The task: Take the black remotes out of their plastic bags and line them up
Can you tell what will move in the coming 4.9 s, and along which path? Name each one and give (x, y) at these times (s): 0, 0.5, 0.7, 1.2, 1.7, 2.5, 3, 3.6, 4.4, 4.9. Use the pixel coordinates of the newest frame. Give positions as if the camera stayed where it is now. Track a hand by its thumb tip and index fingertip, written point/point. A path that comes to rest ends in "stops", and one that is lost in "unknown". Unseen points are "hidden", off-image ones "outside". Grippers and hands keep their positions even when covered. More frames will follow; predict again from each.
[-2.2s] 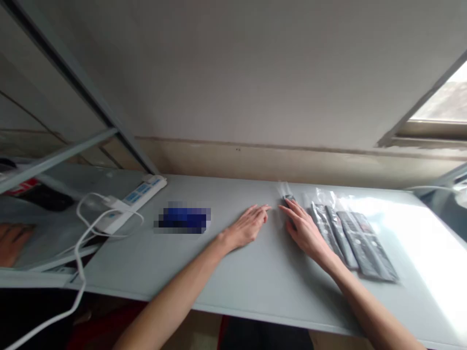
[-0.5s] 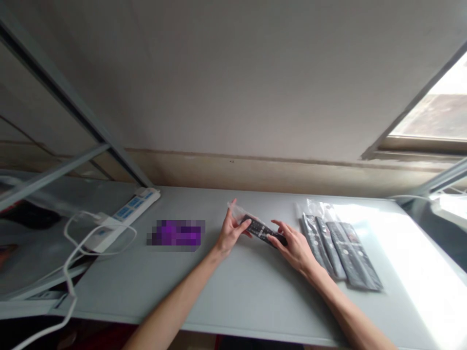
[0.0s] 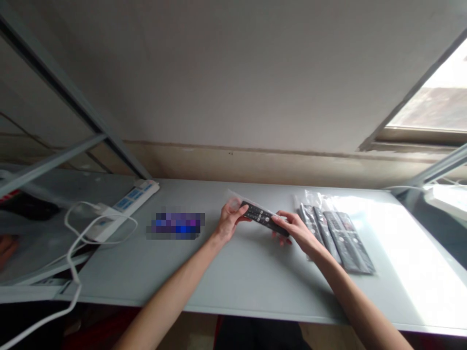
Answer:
black remote control: (266, 219) (268, 205) (268, 201) (264, 208) (254, 228) (248, 234) stops
clear plastic bag: (260, 215) (263, 203) (267, 199) (312, 187) (288, 201) (262, 202) (264, 202) (263, 203) (265, 206) (265, 207)
left hand: (249, 206)/(244, 203) (243, 201)/(246, 199) (242, 200)/(244, 200) (252, 210)/(253, 208) (268, 234)/(263, 206) (258, 225)/(255, 201) (257, 223)/(254, 204) (255, 223)/(258, 212) (257, 228)/(256, 208) (257, 228)/(256, 208)
right hand: (272, 215)/(272, 224) (296, 200)/(286, 211) (293, 192)/(291, 205) (332, 164)/(322, 170) (312, 193)/(323, 182) (288, 208)/(294, 187) (269, 225)/(269, 208) (271, 222)/(269, 205) (275, 224)/(268, 211) (273, 224)/(269, 209)

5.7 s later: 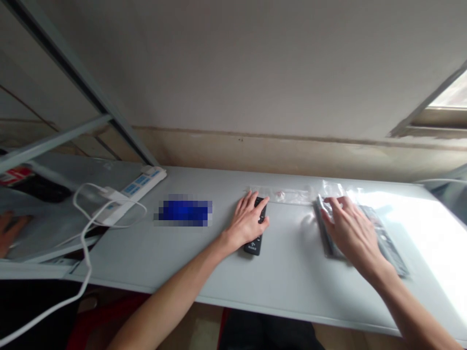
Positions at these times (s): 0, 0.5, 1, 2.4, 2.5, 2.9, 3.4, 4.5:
black remote control: (329, 228) (324, 224) (324, 227) (282, 198) (282, 193) (285, 191) (286, 186) (273, 182)
clear plastic bag: (327, 223) (322, 219) (322, 221) (274, 193) (274, 190) (277, 189) (281, 185) (362, 135)
left hand: (266, 218)/(268, 198) (266, 218)/(268, 199) (266, 218)/(267, 198) (262, 191)/(257, 190) (262, 192)/(254, 190) (261, 191)/(256, 182) (263, 195)/(260, 184) (271, 206)/(268, 194)
right hand: (323, 209)/(325, 203) (328, 226)/(327, 210) (322, 237)/(333, 215) (298, 208)/(294, 194) (305, 201)/(299, 202) (308, 198)/(302, 203) (312, 197)/(305, 203) (406, 154)/(396, 154)

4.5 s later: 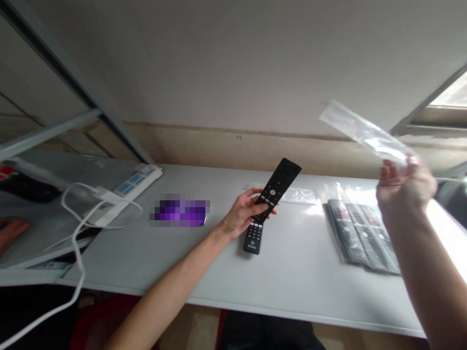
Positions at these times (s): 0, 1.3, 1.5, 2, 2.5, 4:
black remote control: (277, 188) (273, 219) (271, 222) (272, 228) stops
clear plastic bag: (366, 134) (285, 183) (285, 184) (284, 186) (285, 186) (286, 196)
left hand: (271, 207)/(267, 194) (277, 223)/(285, 206) (275, 224)/(282, 208) (274, 226)/(278, 213) (273, 224)/(277, 215) (268, 213)/(276, 211)
right hand: (407, 154)/(397, 153) (322, 189)/(333, 178) (321, 191)/(332, 179) (322, 190)/(334, 178) (329, 191)/(338, 177) (312, 197)/(330, 174)

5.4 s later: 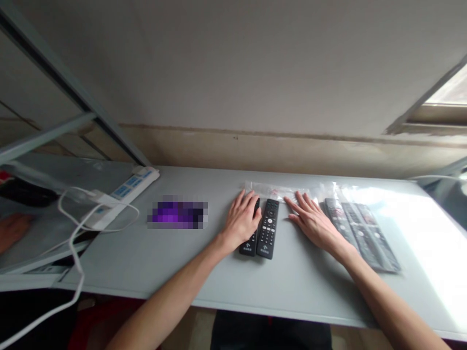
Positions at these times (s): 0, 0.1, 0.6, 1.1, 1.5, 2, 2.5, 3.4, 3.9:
black remote control: (342, 227) (342, 227) (339, 225) (342, 216) (288, 200) (276, 197) (278, 182) (263, 192) (252, 183)
clear plastic bag: (339, 221) (339, 221) (336, 218) (337, 209) (279, 190) (266, 193) (277, 180) (339, 152) (288, 184)
left hand: (258, 209)/(259, 197) (257, 209)/(259, 198) (258, 210)/(259, 198) (259, 211)/(260, 199) (271, 207)/(269, 191) (260, 194)/(258, 199) (249, 186)/(253, 187) (258, 197)/(259, 196) (255, 192)/(253, 195)
right hand: (289, 215)/(285, 198) (292, 212)/(286, 197) (335, 223)/(346, 215) (333, 220)/(344, 220) (286, 208)/(282, 189) (299, 194)/(289, 203) (304, 167)/(295, 173) (395, 116)/(388, 127) (310, 189)/(319, 179)

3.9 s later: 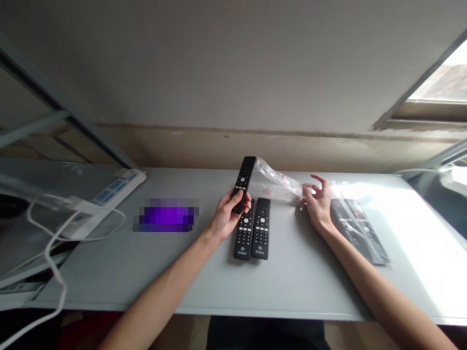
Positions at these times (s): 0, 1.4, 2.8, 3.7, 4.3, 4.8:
black remote control: (243, 184) (276, 202) (274, 231) stops
clear plastic bag: (281, 183) (271, 192) stops
black remote control: (351, 231) (351, 231) (351, 231) (349, 227) (344, 230) (299, 209)
clear plastic bag: (348, 226) (348, 226) (348, 226) (345, 219) (339, 222) (289, 198)
left hand: (247, 193)/(246, 195) (272, 216)/(270, 201) (270, 234)/(277, 216) (267, 231)/(277, 218) (267, 231)/(277, 219) (267, 231)/(278, 224)
right hand: (302, 187)/(311, 177) (279, 201)/(274, 201) (273, 219)/(289, 232) (339, 228)/(343, 219) (337, 233)/(340, 220) (304, 216)/(307, 203)

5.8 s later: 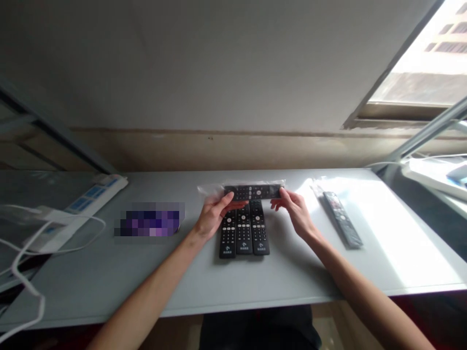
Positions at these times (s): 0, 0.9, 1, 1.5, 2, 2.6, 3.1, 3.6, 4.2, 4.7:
black remote control: (252, 193) (243, 193) (240, 200) (213, 186) (215, 187) (241, 199) (278, 222) (273, 230) stops
clear plastic bag: (243, 193) (264, 164) (284, 156) (254, 184) (252, 189) stops
left hand: (236, 194)/(238, 196) (234, 203)/(241, 203) (236, 202)/(237, 208) (217, 181)/(220, 186) (216, 182)/(219, 184) (245, 204)/(240, 204) (250, 216)/(256, 216) (253, 227)/(260, 219) (221, 205)/(222, 213) (219, 209)/(216, 212)
right hand: (280, 190)/(273, 199) (289, 122)/(284, 134) (317, 112)/(312, 125) (279, 183)/(287, 179) (284, 194)/(278, 190) (252, 205)/(246, 202) (275, 210)/(283, 218) (267, 219)/(284, 231) (278, 207)/(280, 212) (284, 208)/(294, 210)

